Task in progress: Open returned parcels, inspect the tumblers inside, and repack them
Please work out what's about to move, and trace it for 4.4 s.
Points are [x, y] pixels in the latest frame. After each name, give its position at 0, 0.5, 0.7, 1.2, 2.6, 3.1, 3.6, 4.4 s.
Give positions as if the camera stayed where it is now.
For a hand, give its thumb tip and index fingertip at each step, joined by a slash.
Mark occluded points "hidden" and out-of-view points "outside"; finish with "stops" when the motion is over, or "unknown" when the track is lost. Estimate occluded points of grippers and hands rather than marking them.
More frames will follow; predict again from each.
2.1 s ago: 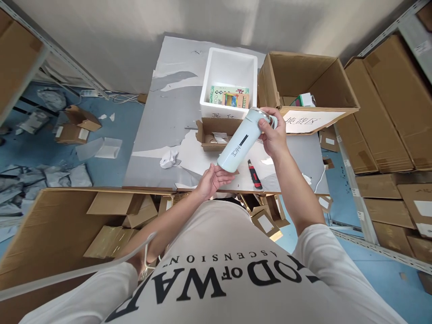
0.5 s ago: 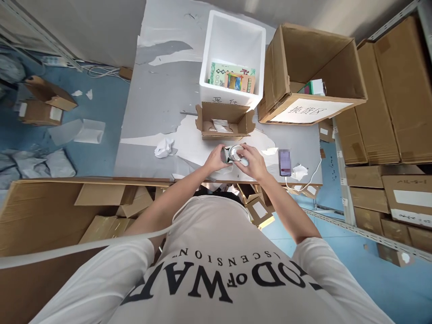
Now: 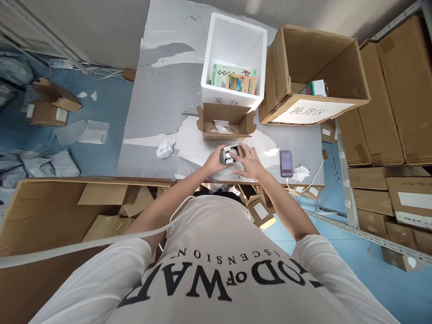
green and white product box: [228, 156] [235, 154] [235, 154] [230, 156] [299, 84] stops
crumpled white paper: [165, 148] [165, 148] [165, 148] [165, 148] [165, 148] [165, 148] [175, 141] [196, 128]
left hand: [232, 167]/[227, 148] [232, 162]/[232, 155] [233, 160]/[231, 156] [233, 162]/[228, 153] [210, 166]/[206, 162] [188, 160]/[180, 153] [175, 150]/[170, 146] [204, 140]/[201, 135]
right hand: [232, 172]/[231, 155] [237, 162]/[247, 145] [237, 157]/[244, 145] [231, 161]/[227, 148] [304, 73]/[306, 77] [292, 85]/[307, 73] [277, 139]/[286, 128] [240, 143]/[243, 140]

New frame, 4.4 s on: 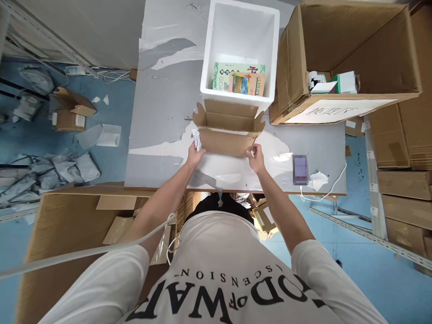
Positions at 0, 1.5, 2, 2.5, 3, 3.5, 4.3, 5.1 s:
crumpled white paper: [196, 140] [188, 176] stops
opened cardboard mailer box: [227, 133] [232, 165] [232, 165] [232, 163] [229, 167] [227, 167] [231, 168] [232, 169]
red and black utility knife: hidden hidden [264, 172] [248, 170] [224, 167] [222, 171] [248, 177] [290, 172]
left hand: [207, 149]/[204, 143] [200, 167]/[203, 162] [205, 178]/[196, 167] [225, 180]/[234, 172] [224, 181]/[233, 174] stops
right hand: [247, 151]/[250, 147] [260, 166]/[257, 170] [264, 173]/[268, 168] unknown

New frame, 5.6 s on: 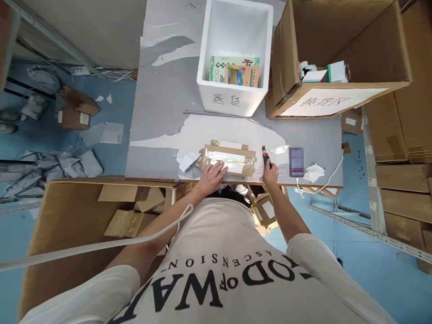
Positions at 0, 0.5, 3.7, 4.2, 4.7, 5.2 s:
left hand: [221, 178]/[229, 168] [204, 175]/[206, 162] unknown
right hand: [266, 170]/[268, 159] [238, 176]/[250, 157] [243, 211]/[260, 203] [257, 232]/[275, 231] unknown

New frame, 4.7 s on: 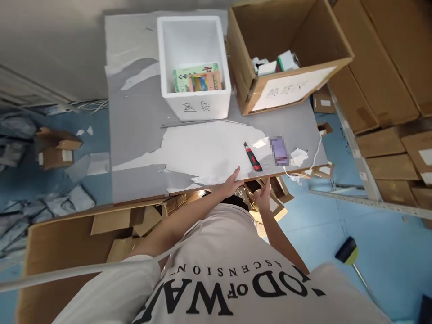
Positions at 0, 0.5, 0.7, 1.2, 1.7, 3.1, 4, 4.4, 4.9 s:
taped cardboard parcel with labels: [111, 221] [111, 221] [111, 221] [111, 221] [111, 221] [116, 216] [132, 257] [148, 247] [141, 252]
left hand: [243, 182]/[240, 168] [196, 183]/[191, 175] [197, 183]/[192, 176] [152, 209]/[133, 206] [115, 288]/[100, 294] [96, 232]/[100, 228] [138, 273]/[136, 272] unknown

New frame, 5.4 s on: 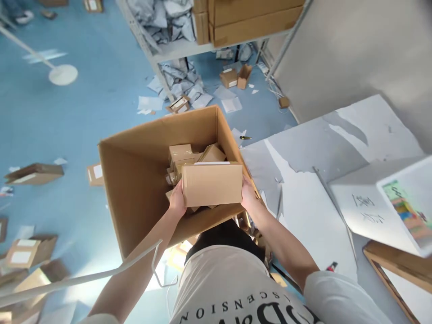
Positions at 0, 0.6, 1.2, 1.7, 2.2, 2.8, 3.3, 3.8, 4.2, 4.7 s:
taped cardboard parcel with labels: [212, 184] [290, 214] [321, 240] [317, 234] [314, 233] [328, 238] [321, 235] [311, 230] [317, 234] [316, 232]
left hand: [184, 180]/[189, 180] [274, 190]/[274, 191] [315, 211]/[310, 216] [310, 209]/[305, 213] [295, 219]/[297, 210] [310, 221]/[301, 216] [313, 218]/[297, 217] [288, 218]/[289, 211] [302, 215]/[291, 212] [307, 214]/[293, 213]
right hand: [241, 173]/[235, 172] [323, 235]/[307, 226] [347, 271]/[335, 256] [342, 260]/[330, 250] [320, 264]/[323, 257] [341, 268]/[332, 263] [332, 256]/[323, 259] [311, 261]/[318, 253] [330, 262]/[322, 260] [328, 255]/[319, 258]

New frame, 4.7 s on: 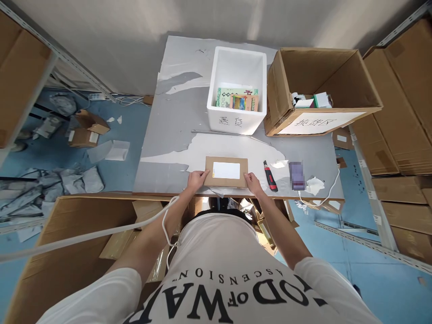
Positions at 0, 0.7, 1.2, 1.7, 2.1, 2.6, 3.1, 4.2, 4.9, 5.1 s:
red and black utility knife: [270, 176] [270, 176] [270, 176] [270, 176] [270, 176] [270, 176] [270, 176] [270, 176] [269, 166] [243, 153]
left hand: [209, 171]/[206, 180] [209, 182]/[209, 179] [203, 173]/[206, 180] [211, 187]/[208, 175] [209, 176]/[207, 170] [210, 161]/[208, 162] unknown
right hand: [244, 174]/[246, 179] [243, 187]/[244, 180] [250, 174]/[250, 181] [246, 186]/[247, 180] [248, 180]/[247, 177] [246, 166]/[244, 169] [246, 184]/[246, 173] [248, 170]/[248, 180] [269, 173]/[273, 166] [250, 163]/[246, 151]

